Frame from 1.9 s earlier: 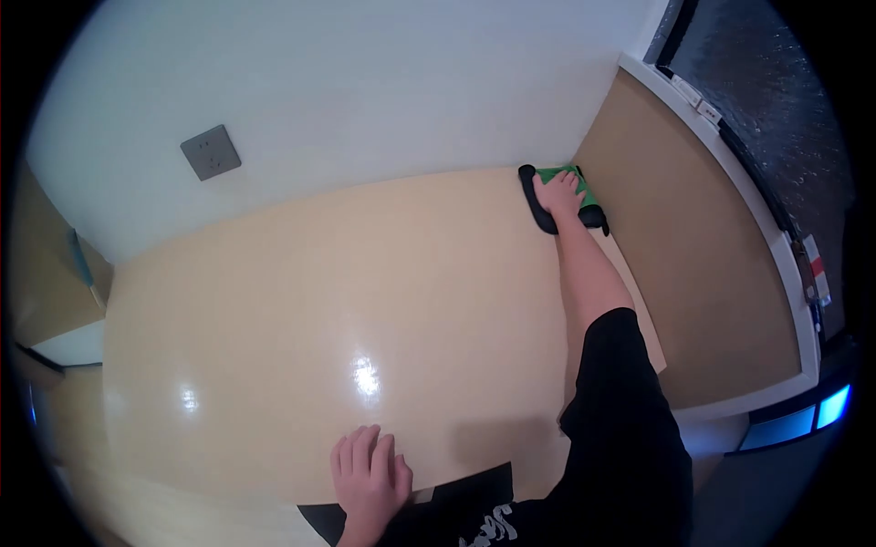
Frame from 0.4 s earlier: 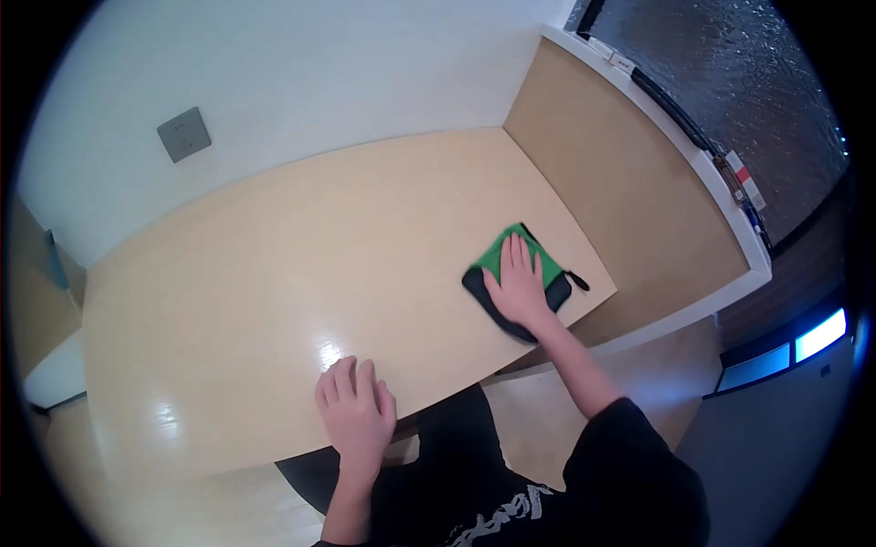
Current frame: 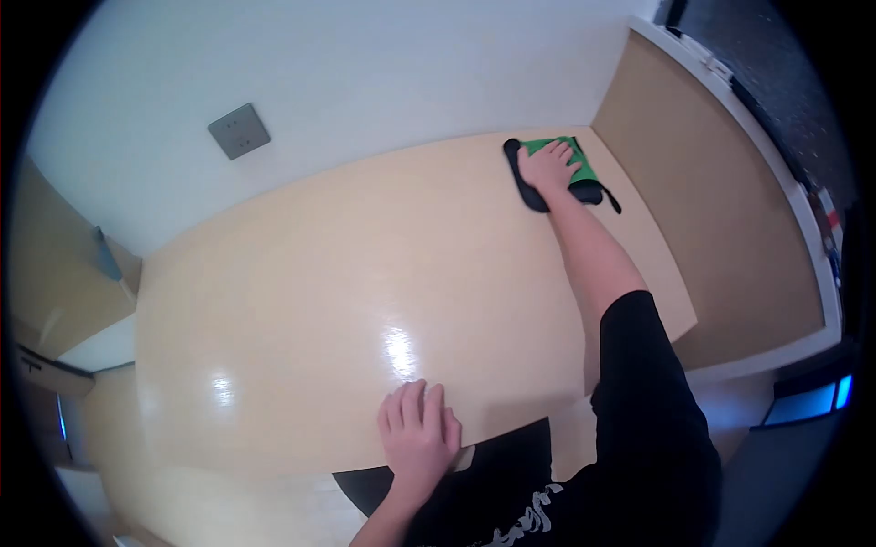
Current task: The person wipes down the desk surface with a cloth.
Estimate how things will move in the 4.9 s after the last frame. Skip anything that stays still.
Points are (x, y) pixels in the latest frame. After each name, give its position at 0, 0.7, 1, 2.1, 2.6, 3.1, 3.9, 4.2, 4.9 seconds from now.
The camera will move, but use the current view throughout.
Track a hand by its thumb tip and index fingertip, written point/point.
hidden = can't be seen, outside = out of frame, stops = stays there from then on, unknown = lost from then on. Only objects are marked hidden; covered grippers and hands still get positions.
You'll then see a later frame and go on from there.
green and black cloth: (553, 172) (556, 202) (578, 364) (497, 160) (513, 343) (505, 365) (444, 179) (465, 329) (436, 288)
left hand: (442, 412)/(436, 389) (445, 412)/(438, 392) (447, 414)/(438, 397) (456, 415)/(440, 390) (455, 417)/(437, 396) (432, 430)/(406, 395) (416, 415)/(388, 388) (409, 418)/(386, 388) (400, 421)/(387, 389)
right hand: (523, 148)/(561, 140) (524, 191)/(549, 166) (544, 388)/(565, 334) (465, 144)/(504, 131) (475, 370)/(491, 320) (469, 395)/(471, 332) (408, 179)/(439, 150) (433, 357)/(442, 301) (398, 295)/(412, 244)

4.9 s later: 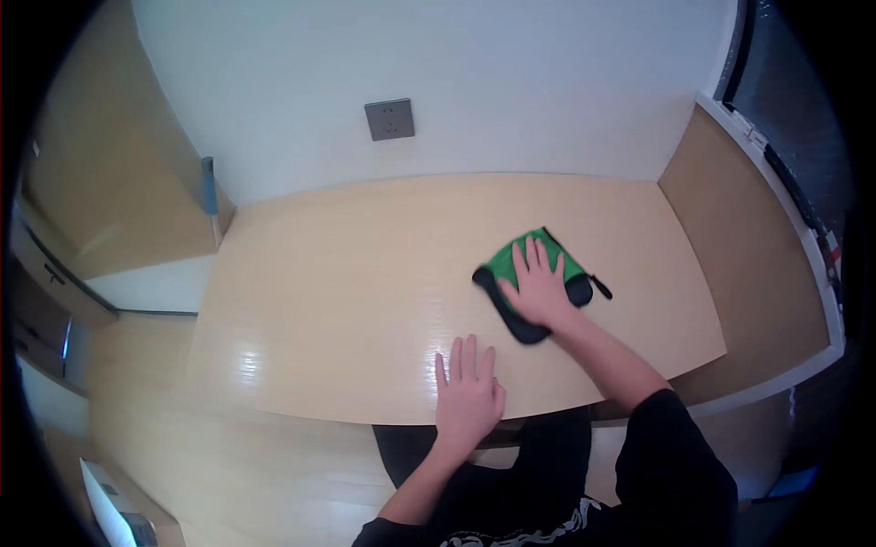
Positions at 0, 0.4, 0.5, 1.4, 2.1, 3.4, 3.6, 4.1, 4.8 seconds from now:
green and black cloth: (532, 283) (513, 199) (513, 198) (546, 361) (508, 198) (505, 369) (499, 350) (489, 223) (491, 291)
right hand: (501, 283)/(519, 245) (486, 188)/(512, 170) (488, 186)/(514, 170) (509, 391)/(520, 343) (481, 188)/(504, 170) (562, 254)/(566, 232) (575, 247)/(579, 231) stops

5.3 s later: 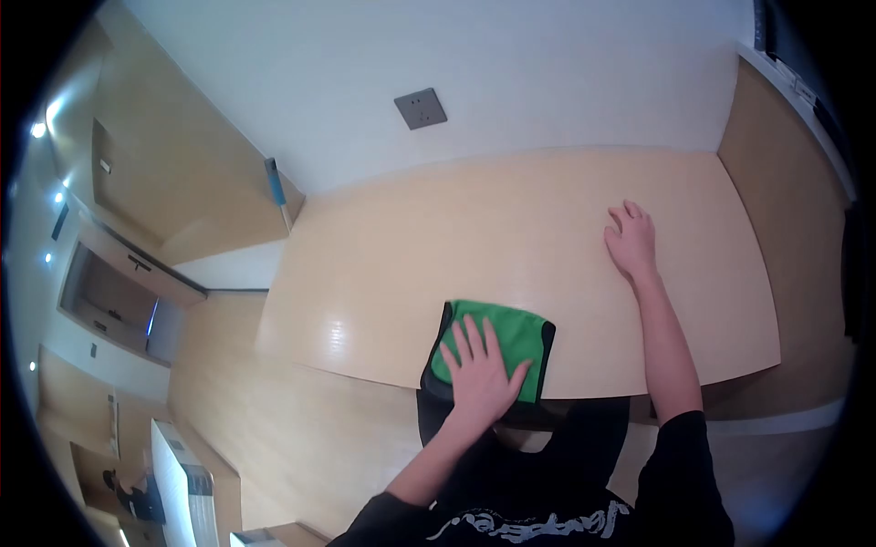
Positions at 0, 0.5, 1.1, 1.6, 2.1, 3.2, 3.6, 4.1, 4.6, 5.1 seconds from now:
green and black cloth: (490, 353) (501, 216) (501, 195) (456, 359) (465, 304) (467, 282) (418, 365) (446, 272) (445, 187) (439, 267)
left hand: (525, 361)/(481, 322) (535, 195)/(490, 178) (531, 179)/(490, 164) (489, 378)/(464, 335) (507, 291)/(468, 253) (502, 285)/(485, 246) (457, 380)/(428, 341) (484, 254)/(454, 225) (469, 159)/(431, 158) (470, 257)/(448, 226)

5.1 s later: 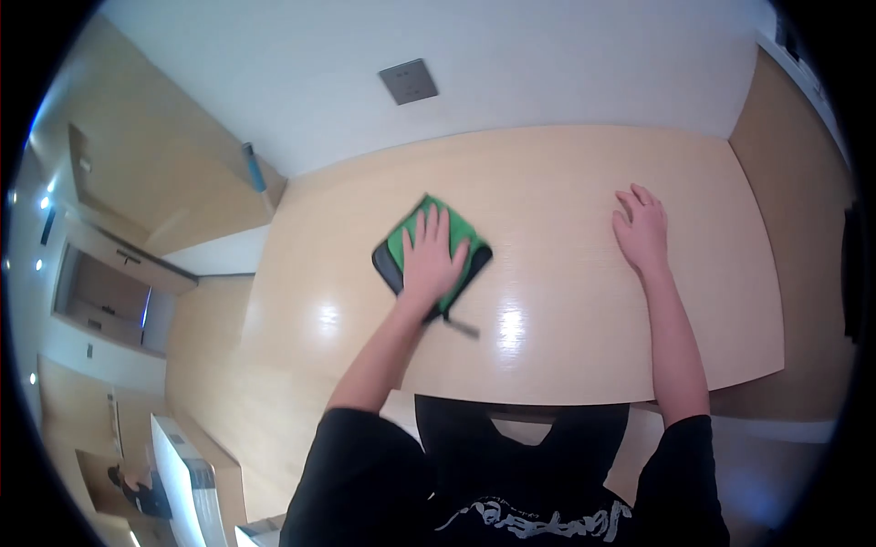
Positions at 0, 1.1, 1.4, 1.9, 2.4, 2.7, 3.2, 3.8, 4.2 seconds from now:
green and black cloth: (431, 256) (409, 235) (404, 174) (399, 243) (374, 360) (373, 304) (387, 182) (380, 216) (335, 355)
left hand: (465, 244)/(440, 210) (434, 211)/(400, 191) (421, 148)/(382, 151) (423, 228)/(394, 203) (401, 360)/(360, 333) (395, 280)/(358, 259) (403, 157)/(370, 154) (401, 199)/(375, 180) (360, 354)/(327, 329)
right hand: (619, 215)/(622, 194) (622, 217)/(625, 197) (625, 217)/(626, 198) (620, 215)/(623, 195) (620, 211)/(622, 191) (623, 215)/(625, 194) (566, 258)/(569, 217) (564, 241)/(568, 206) (559, 236)/(576, 210)

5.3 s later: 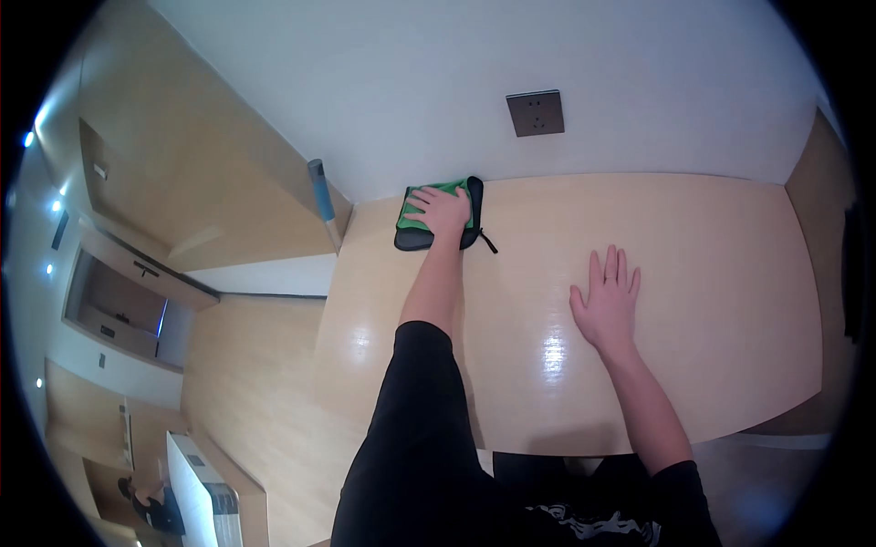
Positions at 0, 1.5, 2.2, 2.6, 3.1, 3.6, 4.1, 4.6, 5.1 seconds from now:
green and black cloth: (439, 213) (398, 248) (361, 337) (344, 396) (360, 300) (378, 222) (425, 279) (447, 404) (440, 224)
left hand: (457, 188)/(423, 186) (417, 225)/(386, 217) (378, 325)/(352, 307) (361, 398)/(333, 377) unknown

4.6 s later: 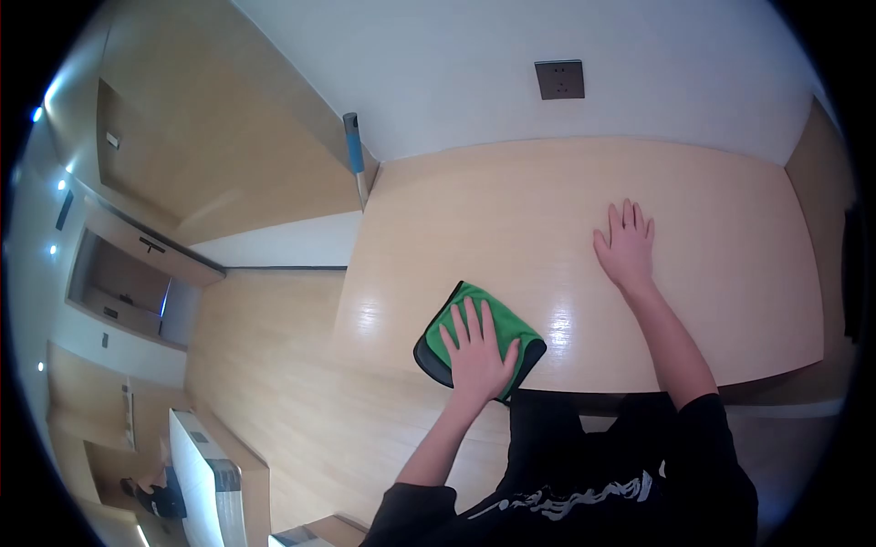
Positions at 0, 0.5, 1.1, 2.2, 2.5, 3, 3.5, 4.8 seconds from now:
green and black cloth: (479, 342) (467, 180) (532, 252) (550, 188) (555, 179) (601, 303) (613, 335) (663, 347)
left hand: (513, 341)/(481, 303) (486, 157)/(450, 155) (566, 253)/(545, 215) (582, 174)/(556, 149) (586, 166)/(560, 142) (629, 321)/(631, 274) (643, 347)/(645, 297) (692, 377)/(698, 328)
right hand: (599, 233)/(615, 206) (602, 236)/(618, 208) (600, 236)/(615, 207) (643, 213)/(652, 237) (645, 216)/(656, 239) (651, 206)/(653, 230) (698, 224)/(713, 205) (704, 219)/(709, 205)

